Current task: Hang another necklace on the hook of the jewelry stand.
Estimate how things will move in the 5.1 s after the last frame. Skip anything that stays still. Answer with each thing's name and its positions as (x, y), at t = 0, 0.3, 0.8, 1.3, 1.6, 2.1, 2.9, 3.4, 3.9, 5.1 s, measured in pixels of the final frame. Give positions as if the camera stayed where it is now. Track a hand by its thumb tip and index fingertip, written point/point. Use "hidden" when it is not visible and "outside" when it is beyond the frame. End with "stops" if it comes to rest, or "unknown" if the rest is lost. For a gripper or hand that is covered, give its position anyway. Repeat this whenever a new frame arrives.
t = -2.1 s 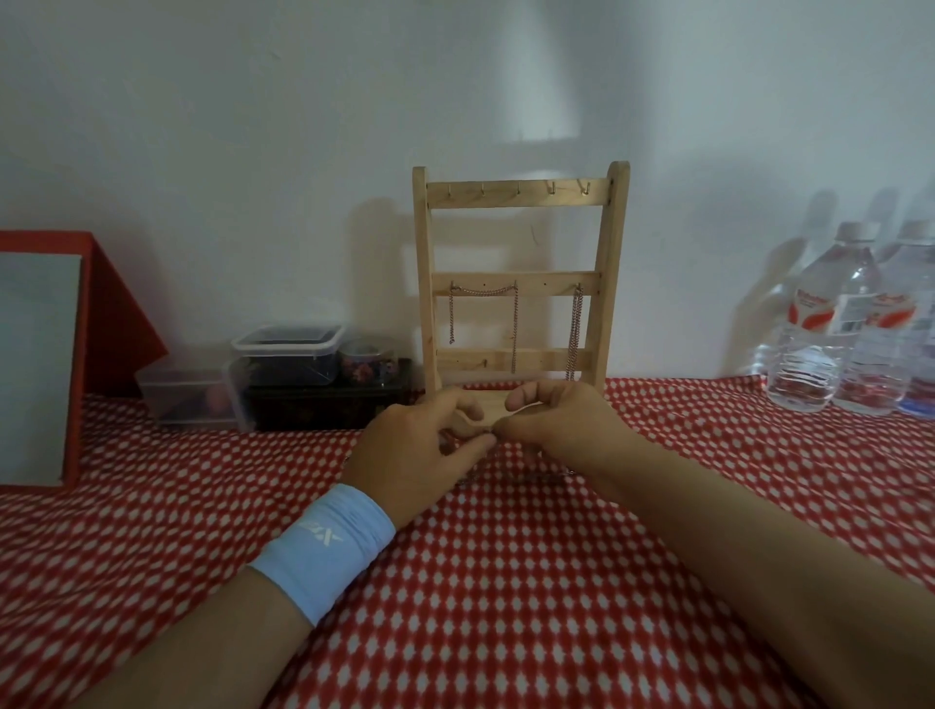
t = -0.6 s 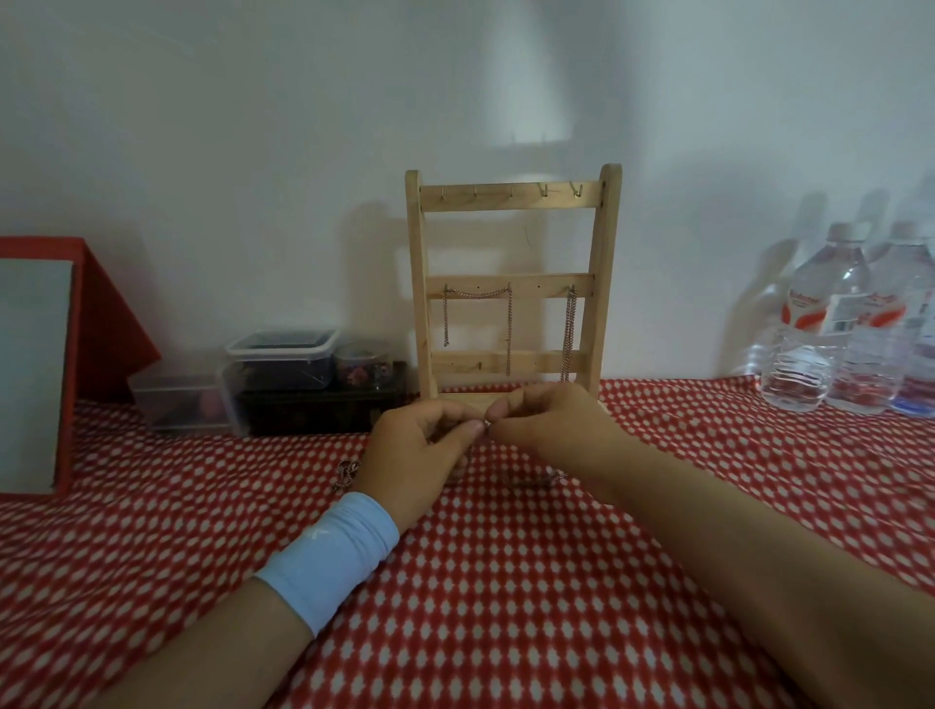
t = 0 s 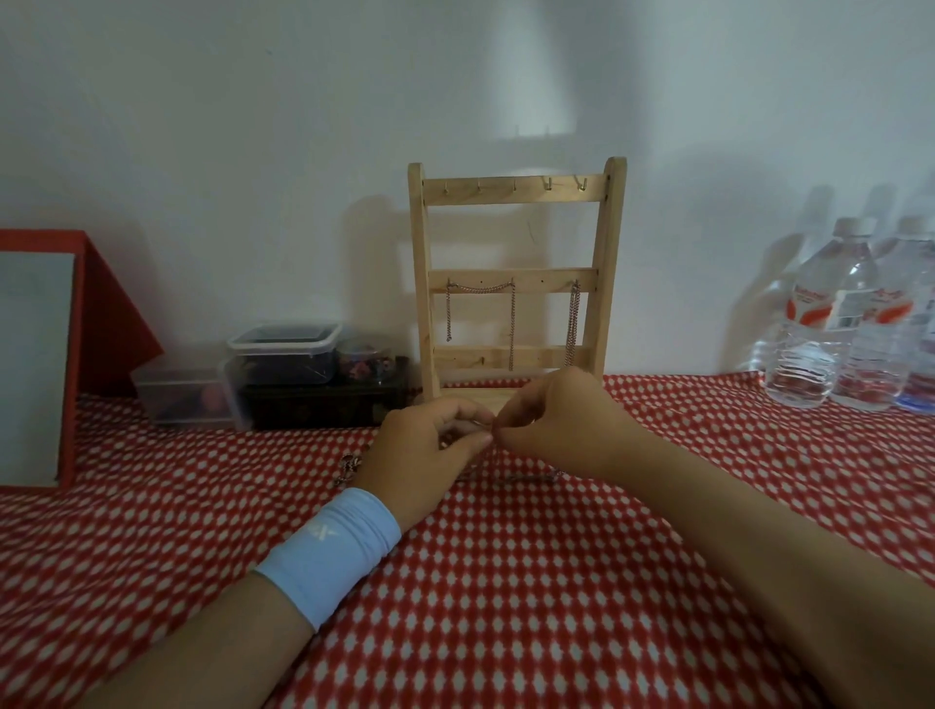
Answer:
thin chain necklace with ring pendant: (494, 434) (493, 435) (502, 433) (497, 435) (488, 434) (480, 434) (470, 419) (478, 430) (479, 425) (497, 425)
left hand: (487, 435)/(497, 419) (490, 436)/(499, 408) (494, 415)/(502, 409) (492, 428)/(499, 420) (485, 423)/(496, 424) (481, 408)/(484, 411) (462, 401)/(472, 417) (473, 418)/(488, 392) (467, 404)/(487, 417) (480, 409)/(496, 413)
right hand: (493, 432)/(486, 430) (495, 434)/(494, 438) (500, 416)/(504, 428) (497, 432)/(499, 438) (486, 432)/(491, 433) (486, 419)/(481, 420) (475, 413)/(476, 422) (482, 414)/(487, 443) (488, 415)/(487, 437) (498, 395)/(508, 429)

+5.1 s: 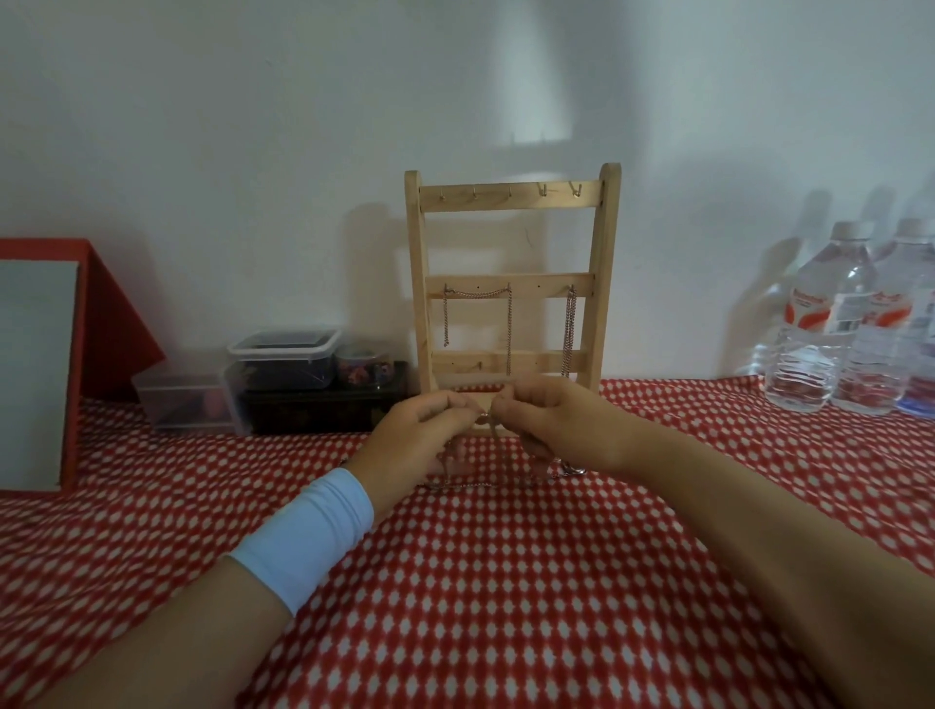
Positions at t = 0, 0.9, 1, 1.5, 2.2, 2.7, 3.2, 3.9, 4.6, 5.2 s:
thin chain necklace with ring pendant: (492, 430) (489, 417) (495, 414) (489, 442) (496, 445) (483, 447) (480, 418) (472, 415) (475, 446) (469, 455)
left hand: (476, 414)/(492, 417) (498, 457)/(486, 454) (497, 459)/(479, 456) (489, 412)/(499, 410) (497, 432)/(497, 421) (480, 416)/(496, 431) (466, 403)/(478, 412) (468, 402)/(490, 403) (467, 423)/(480, 422) (461, 428)/(476, 440)
right hand: (494, 400)/(503, 433) (497, 388)/(501, 419) (501, 379)/(503, 406) (489, 414)/(489, 445) (485, 403)/(494, 435) (486, 419)/(490, 438) (476, 422)/(474, 424) (482, 416)/(473, 426) (479, 424)/(474, 424) (474, 433)/(469, 439)

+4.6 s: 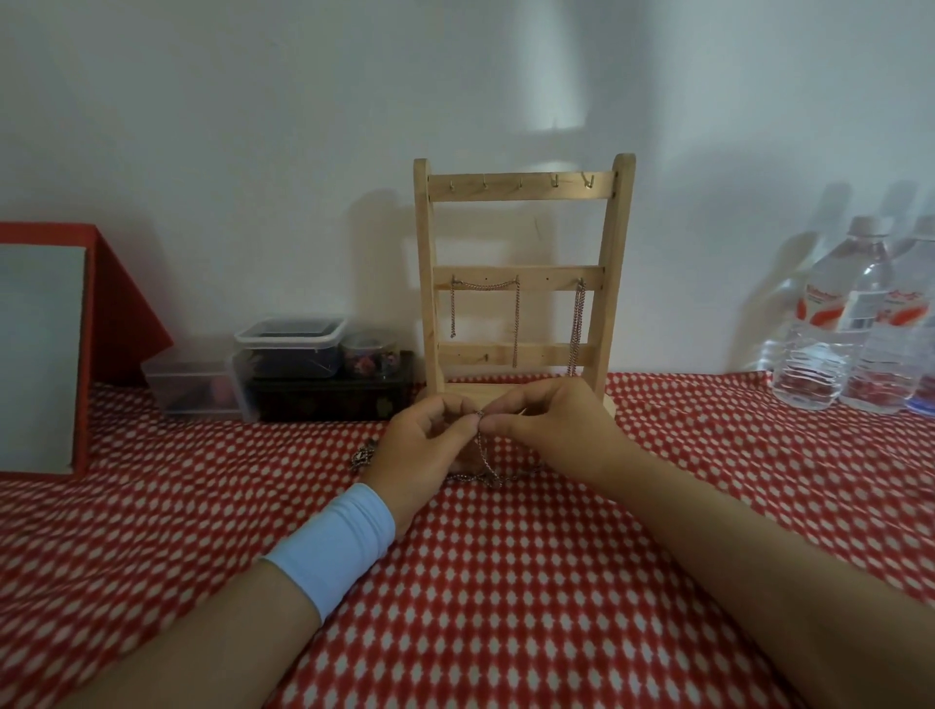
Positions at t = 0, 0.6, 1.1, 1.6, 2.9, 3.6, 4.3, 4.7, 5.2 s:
thin chain necklace with ring pendant: (481, 439) (475, 448) (491, 440) (486, 402) (475, 382) (473, 373) (476, 383) (476, 375) (475, 431)
left hand: (473, 416)/(486, 415) (467, 421)/(482, 433) (488, 429)/(487, 414) (471, 371)/(478, 378) (465, 360)/(469, 375) (460, 365)/(462, 353) (474, 350)/(474, 338) (457, 336)/(459, 322) (448, 400)/(433, 427)
right hand: (485, 417)/(480, 416) (480, 426)/(474, 431) (488, 423)/(483, 430) (494, 401)/(485, 414) (468, 357)/(467, 359) (481, 336)/(482, 351) (471, 343)/(480, 354) (468, 351)/(463, 350) (464, 397)/(451, 390)

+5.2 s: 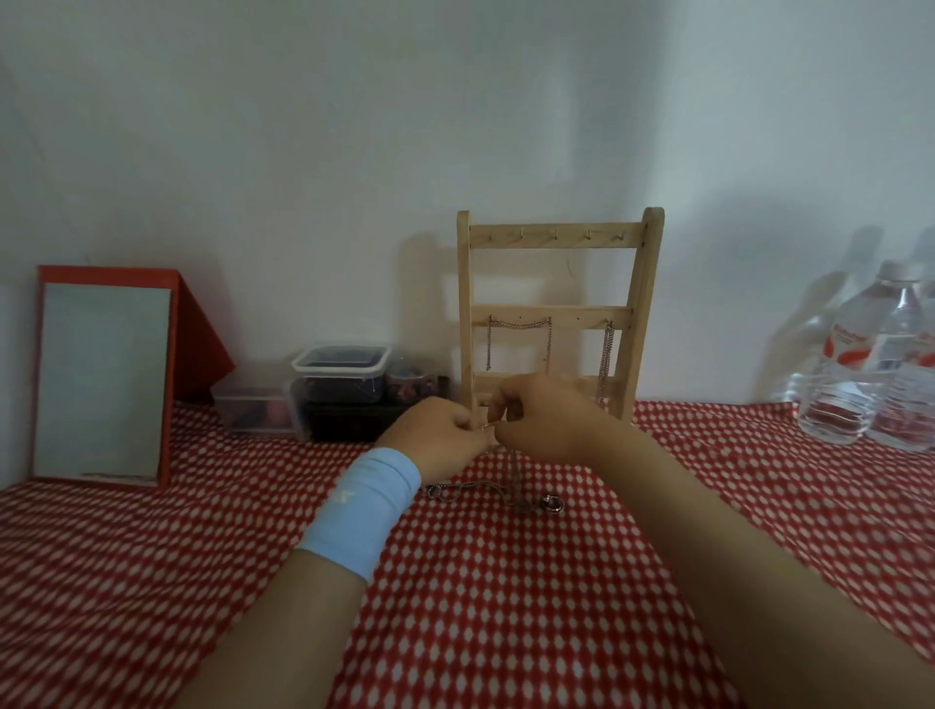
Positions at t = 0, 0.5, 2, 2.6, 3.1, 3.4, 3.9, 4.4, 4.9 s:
thin chain necklace with ring pendant: (510, 463) (532, 451) (544, 427) (524, 439) (495, 450) (496, 442) (462, 450) (479, 434) (516, 426)
left hand: (486, 434)/(472, 459) (506, 415)/(516, 427) (507, 375)/(517, 402) (483, 386)/(500, 405) (465, 374)/(478, 384) (475, 367)/(492, 376) (426, 390)/(444, 395) (473, 359)/(495, 370) (479, 370)/(494, 380)
right hand: (500, 430)/(488, 425) (539, 409)/(531, 404) (551, 410)/(542, 431) (539, 400)/(528, 429) (524, 458)/(515, 447) (492, 456)/(483, 462) (492, 416)/(472, 438) (501, 407)/(489, 415) (556, 393)/(544, 403)

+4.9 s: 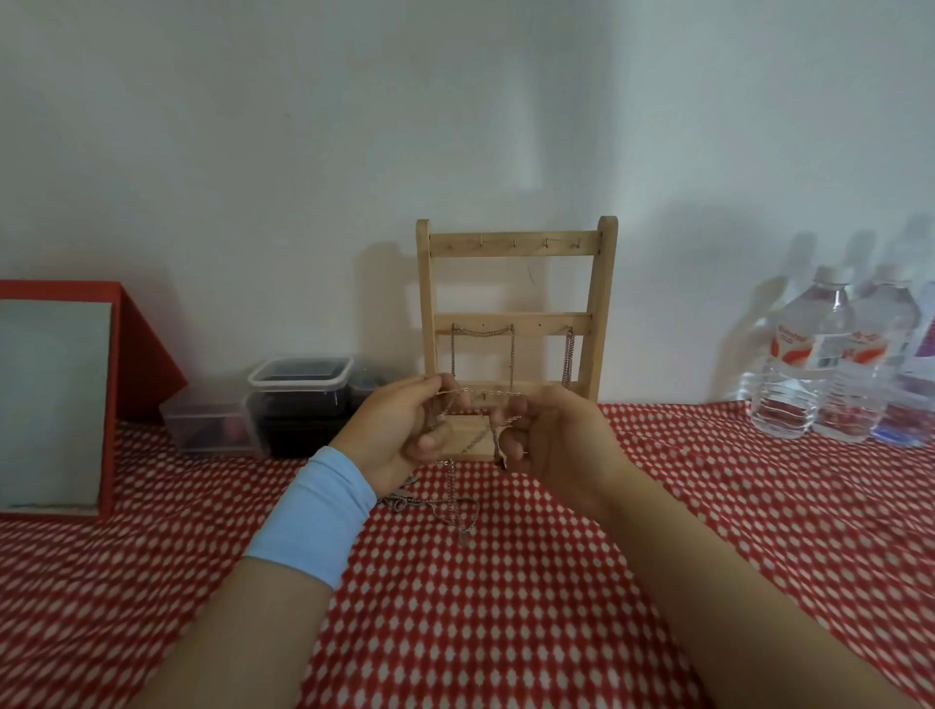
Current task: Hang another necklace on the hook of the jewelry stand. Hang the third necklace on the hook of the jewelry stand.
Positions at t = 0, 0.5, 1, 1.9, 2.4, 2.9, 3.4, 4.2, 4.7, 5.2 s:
thin chain necklace with ring pendant: (479, 434) (481, 447) (488, 451) (484, 426) (504, 430) (577, 483) (550, 429) (533, 475) (536, 386) (552, 427)
left hand: (441, 379)/(457, 389) (461, 427)/(461, 400) (491, 451)/(485, 452) (475, 422)/(483, 415) (503, 511)/(506, 494) (411, 486)/(408, 490) (531, 430)/(542, 445) (513, 422)/(502, 453) (407, 334)/(402, 379) (553, 350)/(559, 305)
right hand: (518, 399)/(507, 410) (490, 441)/(488, 454) (496, 444)/(524, 443) (509, 400)/(497, 420) (539, 349)/(531, 362) (563, 398)/(551, 430) (558, 399)/(563, 437) (513, 442)/(510, 456) (604, 394)/(606, 402) (567, 357)/(552, 357)

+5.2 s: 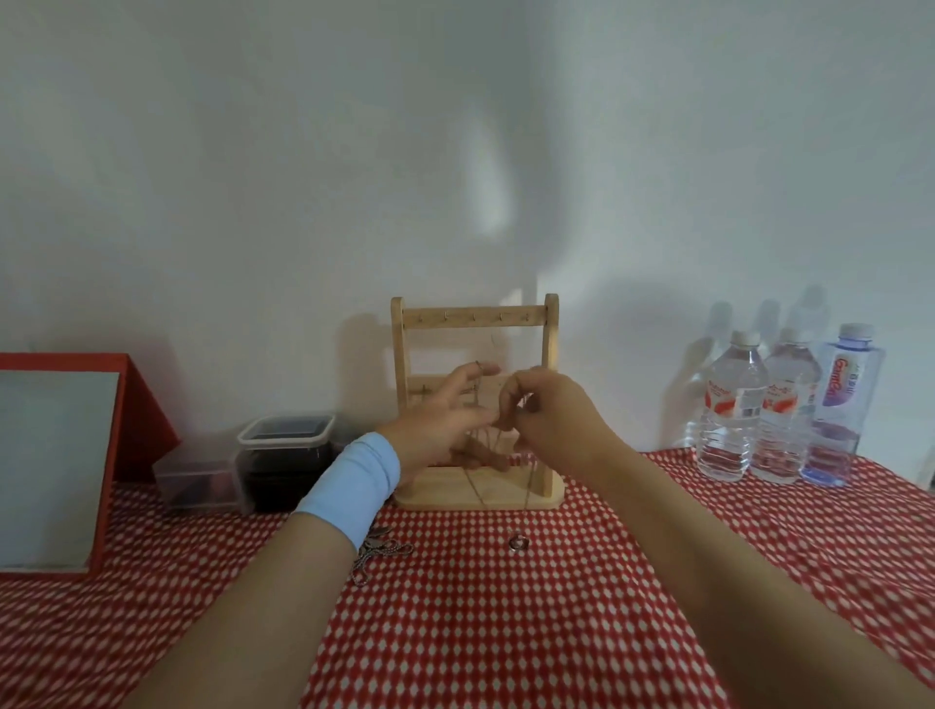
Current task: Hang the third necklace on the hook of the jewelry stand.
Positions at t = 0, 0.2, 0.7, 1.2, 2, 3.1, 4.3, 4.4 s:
thin chain necklace with ring pendant: (504, 475) (498, 467) (503, 435) (509, 360) (517, 379) (505, 383) (500, 394) (500, 394)
left hand: (503, 409)/(508, 370) (506, 382)/(512, 371) (485, 342)/(497, 370) (475, 321)/(478, 330) (487, 330)/(492, 344) (512, 417)/(513, 420) (362, 527)/(386, 521) (360, 521)/(386, 517)
right hand: (517, 414)/(503, 414) (493, 375)/(510, 336) (510, 356)/(538, 379) (545, 322)/(534, 338) (537, 349)/(532, 363) (522, 420)/(514, 421) (419, 550)/(411, 547) (444, 549)/(440, 540)

